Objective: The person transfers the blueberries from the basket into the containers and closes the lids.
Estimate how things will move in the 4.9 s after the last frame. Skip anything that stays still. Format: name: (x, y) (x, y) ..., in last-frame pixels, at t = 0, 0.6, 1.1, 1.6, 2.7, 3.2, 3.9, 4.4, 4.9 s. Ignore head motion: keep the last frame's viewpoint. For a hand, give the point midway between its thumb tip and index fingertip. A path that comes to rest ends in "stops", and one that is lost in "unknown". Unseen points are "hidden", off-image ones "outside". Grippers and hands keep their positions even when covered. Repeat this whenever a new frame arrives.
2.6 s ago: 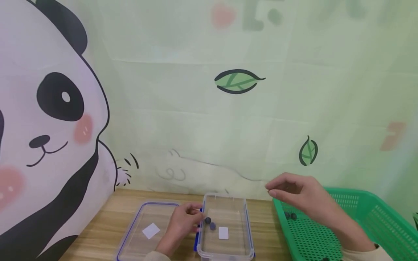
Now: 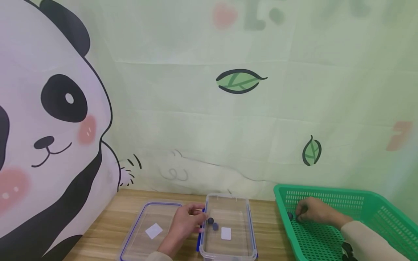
dark blueberry: (298, 217) (295, 200) (281, 190) (250, 203) (219, 249) (223, 249) (228, 248) stops
right hand: (288, 210) (285, 194) (273, 184) (245, 197) (216, 238) (219, 236) (241, 209) (267, 190) (282, 183)

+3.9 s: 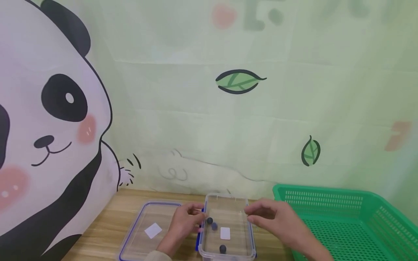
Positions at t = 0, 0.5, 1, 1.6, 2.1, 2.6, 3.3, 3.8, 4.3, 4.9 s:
dark blueberry: (290, 216) (290, 216) (290, 216) (290, 216) (290, 216) (290, 216) (290, 217) (292, 204) (288, 186) (252, 192)
right hand: (241, 209) (267, 190) (281, 183) (286, 194) (283, 206) (283, 209) (281, 210) (283, 197) (279, 180) (247, 187)

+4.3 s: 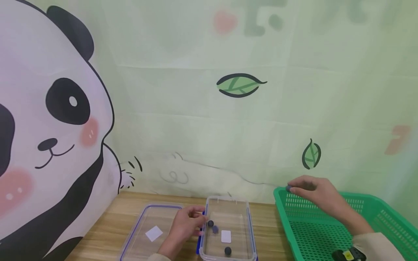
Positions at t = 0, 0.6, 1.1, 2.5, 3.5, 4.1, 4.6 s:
dark blueberry: (289, 188) (253, 194) (221, 229) (229, 255) stops
right hand: (280, 182) (248, 190) (218, 219) (218, 236) (253, 201) (276, 184) (283, 193)

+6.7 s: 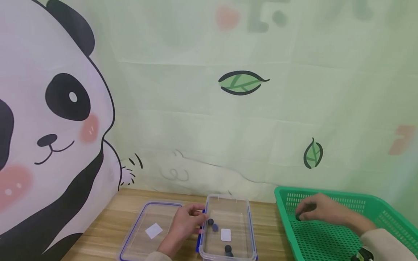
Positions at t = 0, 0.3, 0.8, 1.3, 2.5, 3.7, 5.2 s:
dark blueberry: (298, 217) (295, 202) (279, 193) (254, 200) (218, 250) hidden hidden
right hand: (288, 209) (286, 195) (273, 187) (249, 195) (215, 238) (217, 237) (268, 187)

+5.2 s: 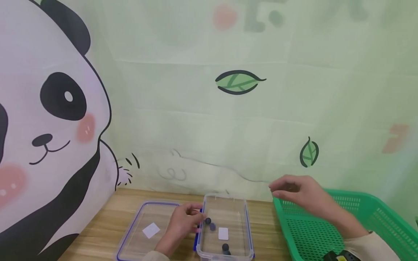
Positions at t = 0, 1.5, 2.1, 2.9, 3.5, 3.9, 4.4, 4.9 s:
dark blueberry: hidden hidden (291, 225) (293, 213) (283, 188) (259, 196) (228, 219) (219, 240)
right hand: (264, 186) (281, 217) (280, 217) (282, 206) (274, 182) (253, 191) (224, 211) (215, 231)

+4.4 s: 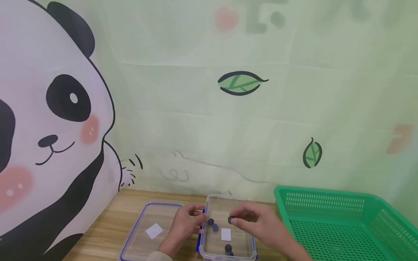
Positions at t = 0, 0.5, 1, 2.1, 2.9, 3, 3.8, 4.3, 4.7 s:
dark blueberry: (231, 220) (222, 241) (224, 250) (221, 254) stops
right hand: (227, 211) (218, 231) (220, 241) (230, 220) (282, 179) (283, 181) (284, 210) (281, 215) (282, 217)

